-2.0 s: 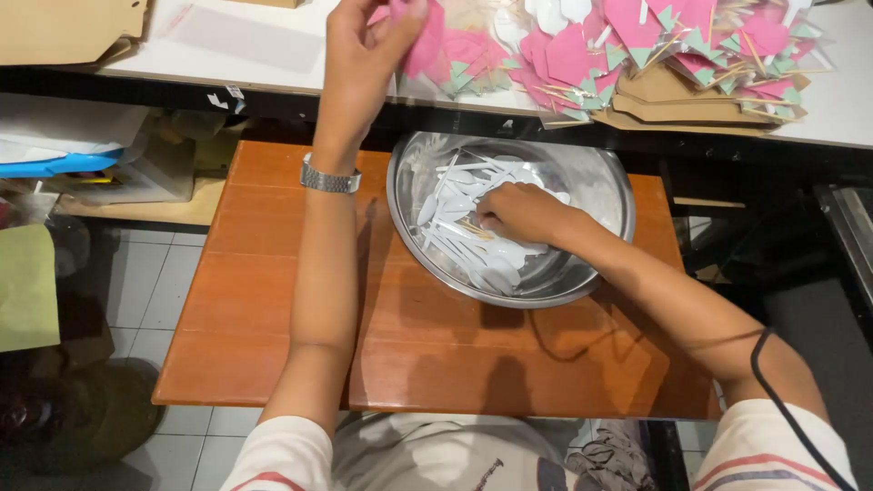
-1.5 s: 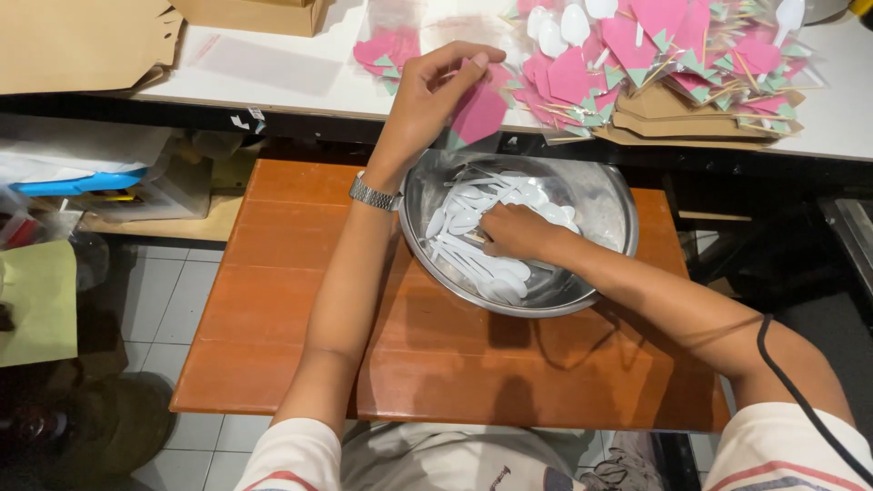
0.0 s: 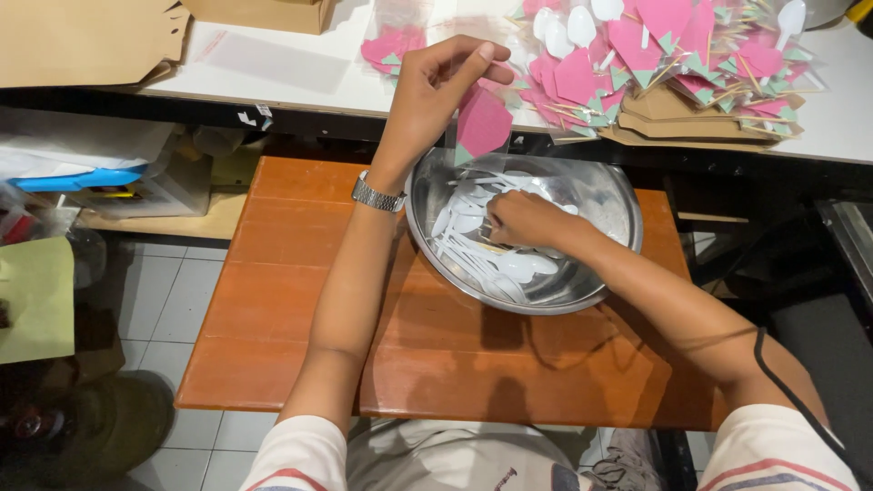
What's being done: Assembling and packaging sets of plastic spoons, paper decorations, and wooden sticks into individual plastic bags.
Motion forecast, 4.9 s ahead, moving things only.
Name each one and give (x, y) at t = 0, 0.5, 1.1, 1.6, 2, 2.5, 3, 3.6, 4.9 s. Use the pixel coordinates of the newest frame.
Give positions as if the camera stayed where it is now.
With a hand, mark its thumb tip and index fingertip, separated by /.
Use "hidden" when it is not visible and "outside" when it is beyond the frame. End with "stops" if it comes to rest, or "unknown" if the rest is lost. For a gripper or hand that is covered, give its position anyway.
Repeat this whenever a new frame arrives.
clear bag with pink paper decoration: (483, 115) (498, 157) (531, 154) (547, 161) (546, 172) (528, 209) (532, 214) (543, 159) (553, 125)
wooden toothpick: hidden (718, 129) (676, 121) (661, 114) (607, 124) (567, 176) (552, 149) (535, 118) (556, 110)
left hand: (489, 48)/(509, 58) (535, 123)/(530, 122) (561, 173)/(550, 151) (547, 160)/(554, 111) (552, 164)/(559, 129) (556, 198)/(575, 171) (550, 172)/(574, 150) (557, 163)/(554, 160) (554, 151)/(538, 151)
right hand: (502, 235)/(509, 231) (724, 110)/(760, 106) (719, 99)/(723, 103) (717, 91)/(719, 98) (642, 103)/(646, 103) (598, 168)/(585, 161) (667, 169)/(640, 94) (594, 115)/(596, 128) (576, 147)/(584, 114)

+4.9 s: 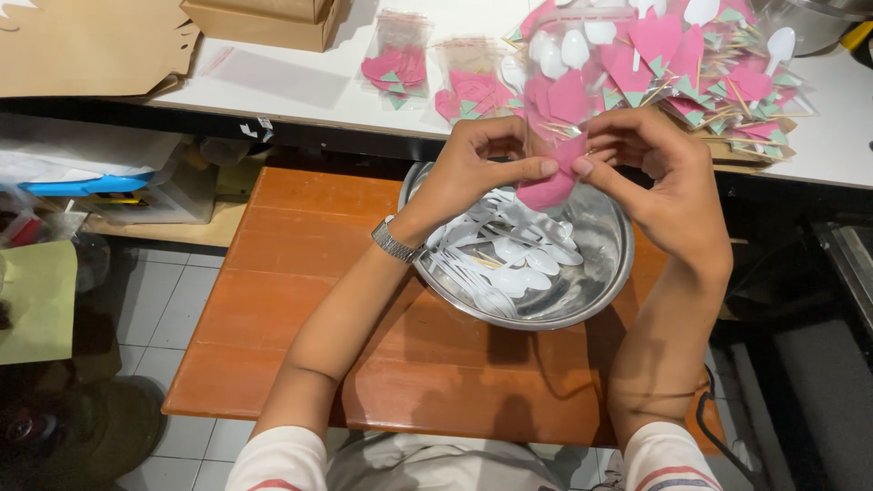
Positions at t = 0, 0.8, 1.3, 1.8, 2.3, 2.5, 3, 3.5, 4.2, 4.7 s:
clear bag with pink paper decoration: (552, 143) (532, 142) (541, 130) (510, 147) (470, 77) (490, 82) stops
clear bag with pink paper decoration: (398, 60) (398, 60) (398, 60) (398, 60) (398, 60) (398, 60) (398, 60) (395, 57) (368, 83) (444, 114)
wooden toothpick: (557, 130) (515, 120) (543, 98) (541, 131) hidden hidden hidden hidden hidden hidden
left hand: (555, 169)/(539, 168) (535, 142)/(524, 138) (520, 118)/(495, 88) (517, 112)/(554, 127) (429, 62)/(439, 44) (521, 52)/(479, 63) (414, 86)/(392, 69) (399, 67)/(384, 65) (346, 37)/outside (445, 43)/(460, 57)
right hand: (576, 166)/(584, 134) (564, 162)/(575, 117) (564, 136)/(574, 136) (566, 132)/(563, 123) (635, 118)/(635, 112) (632, 119)/(630, 123) (650, 117)/(649, 119) (620, 134)/(619, 137) (501, 257)/(508, 259) (504, 254)/(510, 246)

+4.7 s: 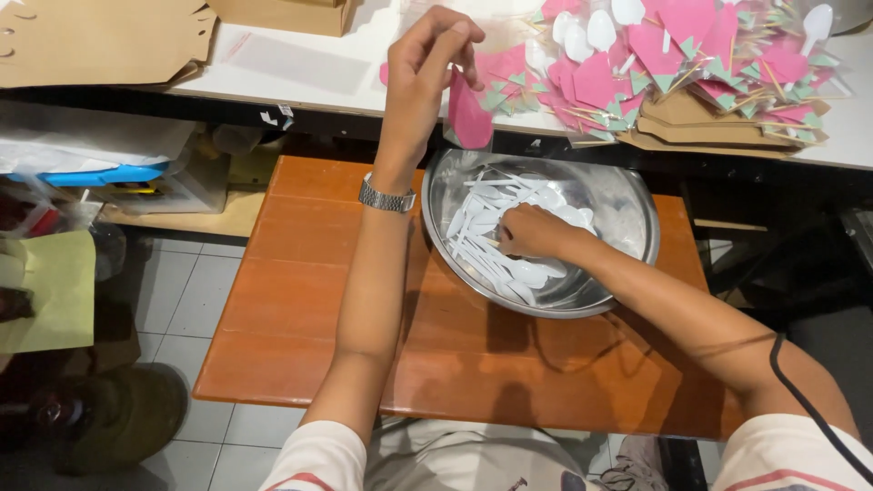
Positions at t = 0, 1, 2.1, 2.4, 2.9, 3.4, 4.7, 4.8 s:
clear bag with pink paper decoration: (468, 104) (482, 108) (562, 197) (554, 210) (542, 218) (533, 216) (502, 66) (511, 69)
wooden toothpick: hidden hidden (682, 119) (643, 135) (605, 177) hidden hidden hidden
left hand: (464, 29)/(479, 43) (507, 56)/(515, 51) (588, 167)/(579, 157) (590, 194)/(580, 171) (580, 219)/(577, 192) (571, 211)/(572, 190) (495, 73)/(467, 11) (482, 31)/outside
right hand: (516, 244)/(522, 235) (522, 220)/(515, 222) (731, 102)/(730, 116) (672, 120)/(679, 135) (644, 161)/(651, 162) (642, 167)/(626, 137) (716, 80)/(716, 65) (717, 83)/(717, 69)

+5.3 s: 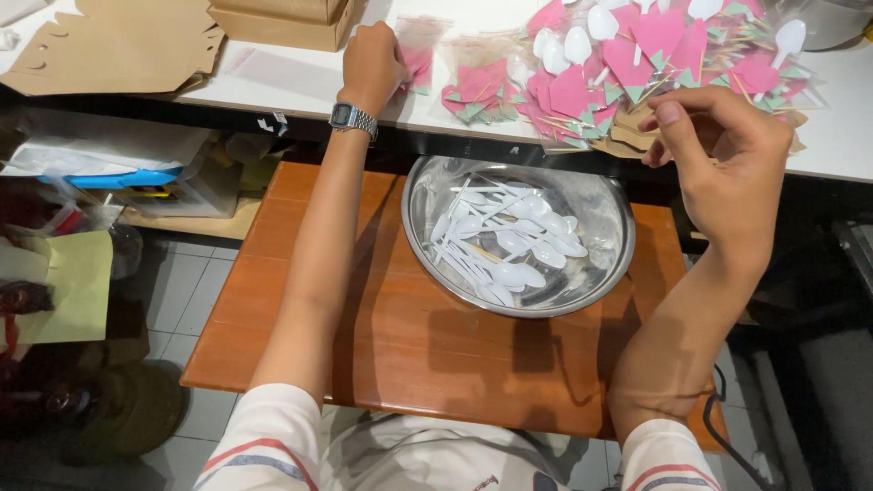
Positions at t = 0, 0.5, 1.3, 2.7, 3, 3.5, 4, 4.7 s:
clear bag with pink paper decoration: (405, 60) (401, 47) hidden (452, 154) (506, 172) (474, 213) (489, 204) (487, 138)
wooden toothpick: hidden hidden hidden (664, 133) (574, 141) (543, 173) (541, 177) hidden
left hand: (396, 77)/(398, 78) (403, 42)/(398, 62) (477, 71)/(497, 64) (535, 146)/(524, 135) (553, 174)/(539, 160) (540, 188)/(551, 173) (551, 197)/(554, 167) (494, 104)/(494, 91)
right hand: (664, 101)/(653, 106) (520, 187)/(520, 188) (515, 255)/(514, 250) (685, 120)/(692, 117) (597, 121)/(596, 126) (575, 209)/(544, 158) (582, 145)/(591, 123) (570, 135)/(570, 122)

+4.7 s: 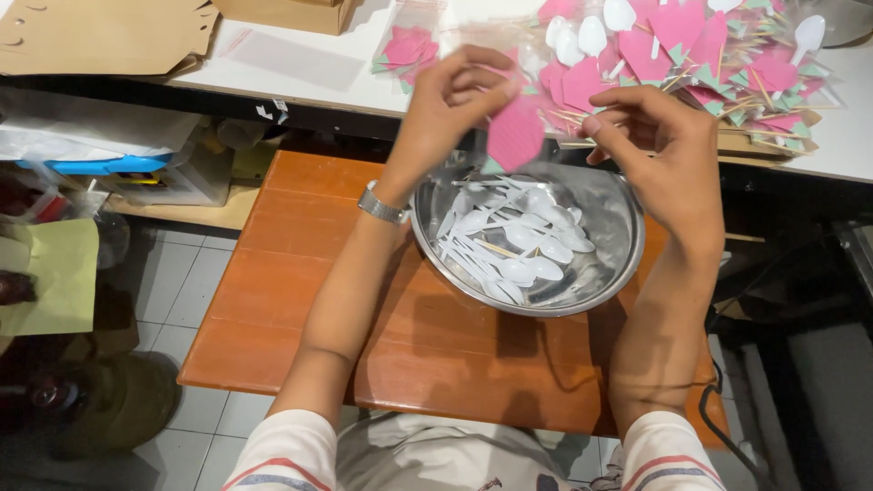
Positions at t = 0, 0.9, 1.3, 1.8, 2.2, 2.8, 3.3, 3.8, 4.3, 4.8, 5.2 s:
clear bag with pink paper decoration: (516, 123) (497, 65) stops
clear bag with pink paper decoration: (409, 44) (409, 44) (421, 29) (412, 9) (452, 72) (428, 87) (435, 102) (456, 140) (516, 169) (509, 187) (543, 168)
wooden toothpick: hidden hidden hidden hidden hidden hidden hidden (544, 176) (764, 80) (737, 120) (674, 110)
left hand: (513, 88)/(512, 75) (385, 48)/(392, 45) (381, 32)/(389, 38) (385, 12)/(389, 18) (426, 30)/(442, 45) (429, 38)/(442, 51) (454, 54)/(463, 32) (502, 88)/(487, 78) (553, 131)/(560, 114) (549, 113)/(575, 107) (575, 152)/(570, 81)
right hand: (590, 122)/(591, 109) (622, 116)/(619, 111) (615, 119)/(612, 121) (509, 226)/(518, 238) (513, 242)/(508, 253) (518, 251)/(519, 232) (497, 223)/(502, 234) (563, 197)/(561, 187) (697, 116)/(715, 113) (763, 101)/(779, 87) (714, 89)/(719, 89)

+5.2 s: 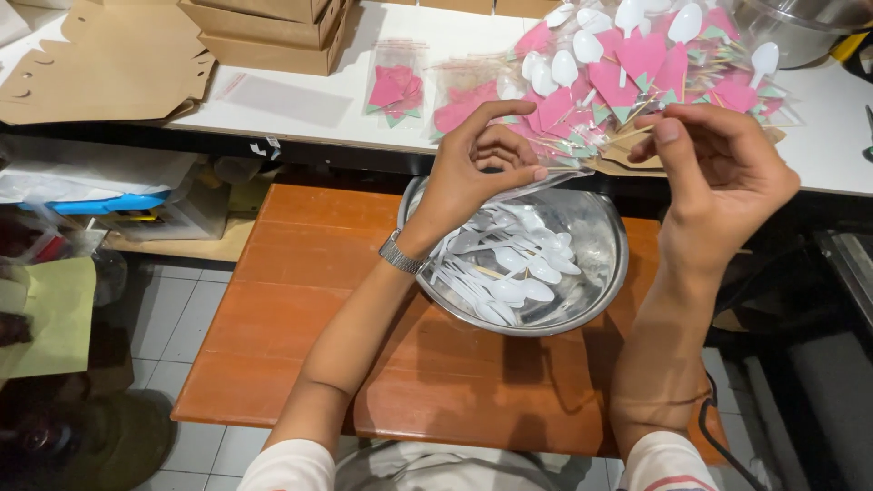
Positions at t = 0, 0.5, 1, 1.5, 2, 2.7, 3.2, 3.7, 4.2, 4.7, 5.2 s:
clear bag with pink paper decoration: (507, 191) (514, 217) (518, 210) (518, 173) (468, 134) (462, 105) stops
clear bag with pink paper decoration: (397, 83) (397, 83) (397, 83) (397, 83) (397, 83) (397, 83) (393, 85) (387, 87) (374, 93) (368, 100) (400, 126)
wooden toothpick: (630, 134) (554, 157) (550, 181) (525, 143) hidden hidden hidden hidden hidden hidden hidden
left hand: (545, 175)/(535, 111) (546, 186)/(546, 146) (542, 202)/(553, 185) (535, 166)/(532, 140) (473, 106)/(463, 86) (401, 94)/(377, 85) unknown
right hand: (663, 113)/(668, 113) (567, 144)/(567, 152) (579, 139)/(578, 131) (548, 169)/(555, 143) (568, 147)/(570, 151) (567, 155)/(567, 163) (493, 260)/(495, 261) (497, 271)/(496, 268) (508, 249)/(508, 258) (506, 251)/(501, 259) (501, 259)/(509, 258)

